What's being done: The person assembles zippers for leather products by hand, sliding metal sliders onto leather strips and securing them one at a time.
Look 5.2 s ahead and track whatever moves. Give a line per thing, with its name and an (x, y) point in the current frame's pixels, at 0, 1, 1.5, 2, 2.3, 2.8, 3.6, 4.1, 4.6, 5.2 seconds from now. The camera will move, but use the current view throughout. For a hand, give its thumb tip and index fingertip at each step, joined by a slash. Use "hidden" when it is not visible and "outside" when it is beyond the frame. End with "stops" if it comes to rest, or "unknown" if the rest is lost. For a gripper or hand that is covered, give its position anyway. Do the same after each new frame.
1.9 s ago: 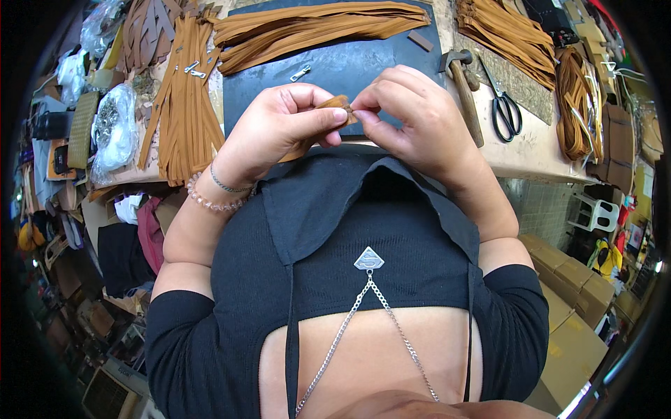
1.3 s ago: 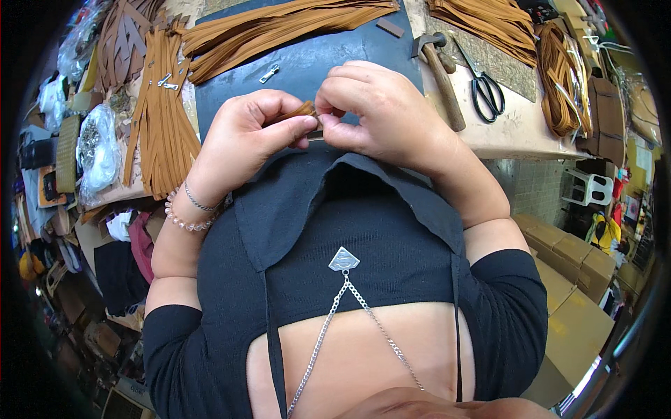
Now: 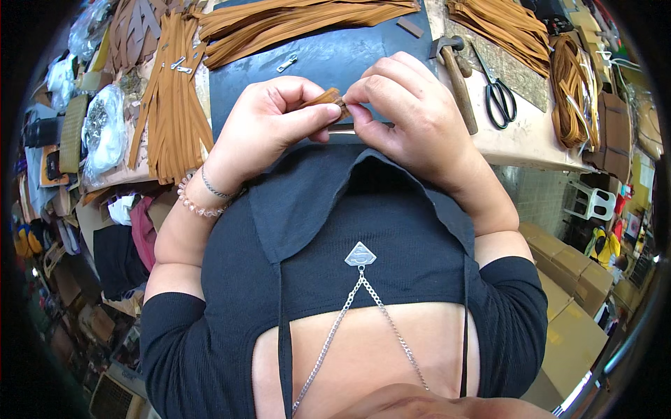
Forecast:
brown zipper tape: (326, 98) (335, 104) (346, 98) (338, 89) (325, 91) (342, 89) (343, 94) (329, 96) (338, 83) (348, 99)
left hand: (335, 111)/(333, 113) (343, 117)/(343, 118) (347, 113)/(350, 111) (343, 106)/(348, 104) (337, 100)/(328, 82) (322, 103)/(329, 96) (318, 95)/(326, 81) (331, 99)/(332, 90) (335, 99)/(332, 95) (334, 92)/(332, 95)
right hand: (366, 107)/(362, 99) (361, 115)/(364, 111) (366, 100)/(363, 99) (358, 102)/(362, 101) (357, 101)/(358, 102) (355, 103)/(352, 105) (361, 95)/(360, 93) (356, 99)/(358, 99) stops

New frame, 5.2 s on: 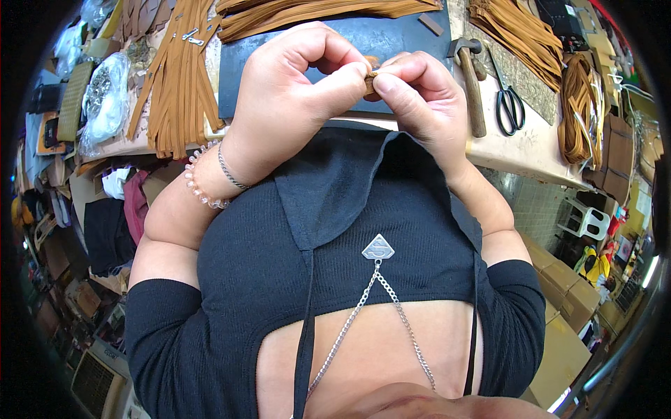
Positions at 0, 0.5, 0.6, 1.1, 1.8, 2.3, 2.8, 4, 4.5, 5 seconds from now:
brown zipper tape: (370, 82) (366, 80) (366, 79) (359, 88) (360, 87) (356, 90) (337, 99) (385, 113) (368, 114) (363, 113)
left hand: (357, 73)/(354, 76) (353, 74)/(354, 69) (355, 75)/(356, 69) (354, 77)/(348, 77) (354, 73)/(350, 72) (353, 70)/(351, 74) (343, 71)/(350, 67) (310, 42)/(309, 33) (341, 68)/(348, 72) (349, 71)/(358, 81)
right hand: (379, 83)/(376, 81) (380, 77)/(376, 77) (373, 81)/(372, 81) (372, 85)/(369, 82) (371, 85)/(365, 80) (369, 88)/(365, 82) (385, 81)/(375, 75) (422, 65)/(410, 52) (365, 87)/(351, 60) (365, 87)/(366, 71)

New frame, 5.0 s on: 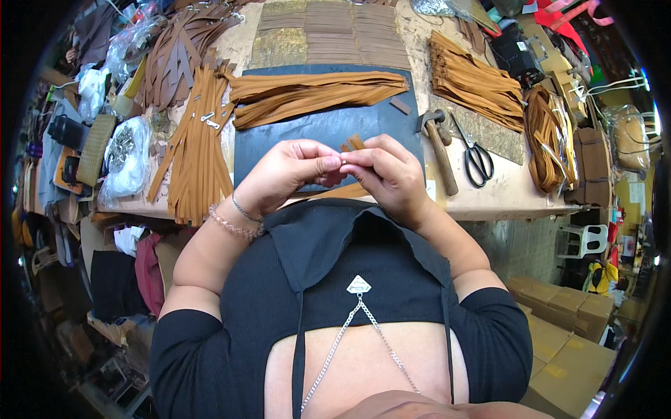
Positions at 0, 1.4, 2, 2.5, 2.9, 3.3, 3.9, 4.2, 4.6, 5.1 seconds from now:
brown zipper tape: (349, 191) (343, 186) (355, 196) (356, 194) (351, 188) (355, 171) (363, 157) (364, 163) (368, 162) (366, 170)
metal zipper slider: (342, 162) (343, 173) (350, 168) (349, 168) (351, 165) (344, 166) (352, 167) (358, 174) stops
left hand: (337, 159)/(344, 166) (333, 178)/(330, 172) (340, 162)/(342, 174) (342, 162)/(347, 173) (338, 163)/(340, 165) (339, 174)/(340, 167) (343, 178)/(341, 161) (351, 183)/(351, 167) (350, 183)/(346, 166) (346, 179)/(349, 175)
right hand: (350, 170)/(349, 158) (368, 173)/(352, 167) (355, 172)/(351, 157) (356, 169)/(350, 156) (362, 169)/(354, 154) (365, 176)/(366, 168) (361, 175)/(364, 169) (362, 174)/(373, 158) (366, 177)/(380, 161) (361, 192)/(377, 183)

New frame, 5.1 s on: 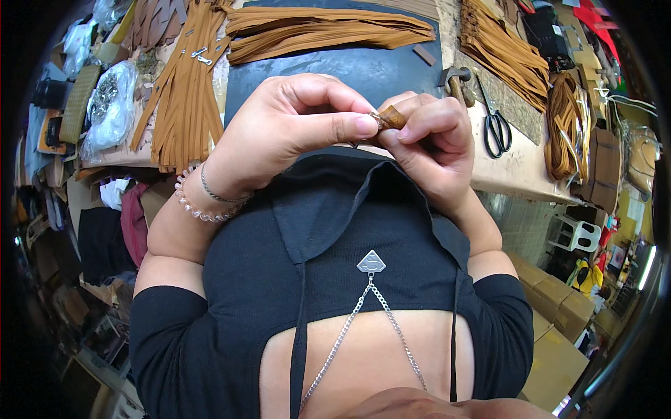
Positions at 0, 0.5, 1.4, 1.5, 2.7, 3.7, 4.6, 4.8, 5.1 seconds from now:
brown zipper tape: (391, 119) (388, 119) (391, 106) (384, 108) (376, 110) (365, 119) (369, 145) (369, 148) (370, 119)
metal zipper slider: (376, 122) (373, 124) (379, 117) (370, 114) (360, 112) hidden (377, 138) (369, 140) (370, 123)
left hand: (366, 127)/(369, 122) (358, 138)/(359, 122) (373, 134)/(371, 107) (365, 132)/(359, 105) (350, 127)/(353, 106) (352, 128)/(341, 117) (355, 135)/(358, 119) (354, 135)/(349, 125) (354, 122)/(342, 119)
right hand: (380, 145)/(403, 136) (382, 139)/(398, 136) (379, 126)/(406, 111) (376, 128)/(399, 114) (368, 127)/(374, 105) (371, 129)/(372, 123) (390, 134)/(378, 118) (389, 141)/(376, 124) (370, 138)/(369, 109)

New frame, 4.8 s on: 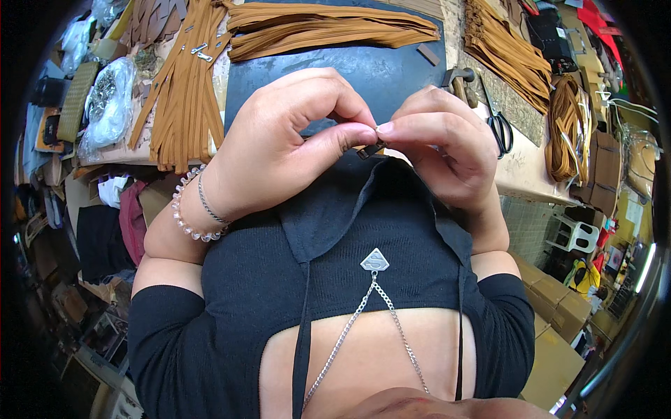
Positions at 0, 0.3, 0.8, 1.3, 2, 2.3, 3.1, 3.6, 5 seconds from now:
brown zipper tape: (375, 152) (377, 123) (369, 146) (362, 137) (376, 140) (370, 141) stops
metal zipper slider: (375, 145) (377, 127) (378, 130) (374, 117) (372, 118) (368, 117) (371, 133) (360, 116) (361, 117)
left hand: (360, 139)/(355, 128) (360, 126)/(348, 122) (358, 127)/(353, 124) (356, 116)/(362, 103) (353, 130)/(368, 101) (351, 121)/(359, 93) (354, 127)/(350, 110) (345, 116)/(351, 94) (348, 112)/(355, 96)
right hand: (395, 145)/(383, 129) (375, 142)/(377, 113) (388, 131)/(379, 114) (396, 124)/(377, 112) (387, 128)/(381, 108) (385, 126)/(380, 111) (387, 121)/(370, 114) (378, 122)/(370, 106) (376, 110)/(375, 105)

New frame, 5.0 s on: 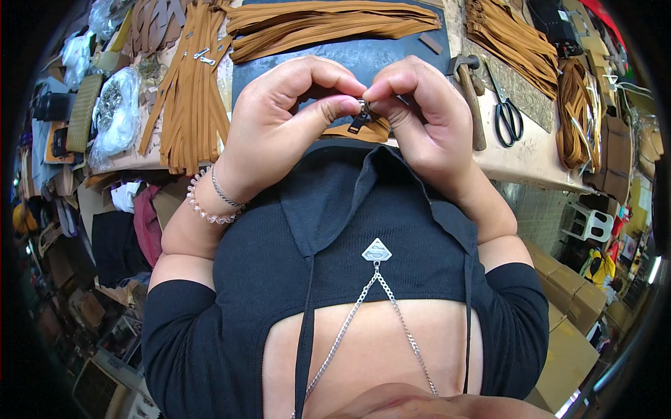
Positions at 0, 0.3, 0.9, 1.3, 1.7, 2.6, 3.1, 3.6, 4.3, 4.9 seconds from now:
brown zipper tape: (370, 130) (371, 132) (362, 126) (367, 129) (364, 119) (374, 110) (347, 127) (351, 126) (358, 133) (352, 128)
metal zipper slider: (363, 109) (368, 114) (368, 103) (382, 112) (367, 117) (351, 99) hidden hidden (367, 86) (348, 92)
left hand: (349, 105)/(355, 88) (356, 118)/(356, 109) (359, 100)/(358, 94) (356, 122)/(364, 107) (356, 126)/(363, 102) (342, 91)/(345, 88) (340, 91)/(352, 81) (325, 77)/(334, 75) (335, 75)/(357, 74) (338, 81)/(344, 78)
right hand: (377, 101)/(376, 96) (390, 107)/(380, 102) (381, 108)/(382, 77) (385, 118)/(401, 78) (387, 121)/(392, 101) (347, 115)/(367, 96) (354, 104)/(365, 93) (352, 91)/(375, 91) (366, 104)/(384, 106) (350, 103)/(368, 111)

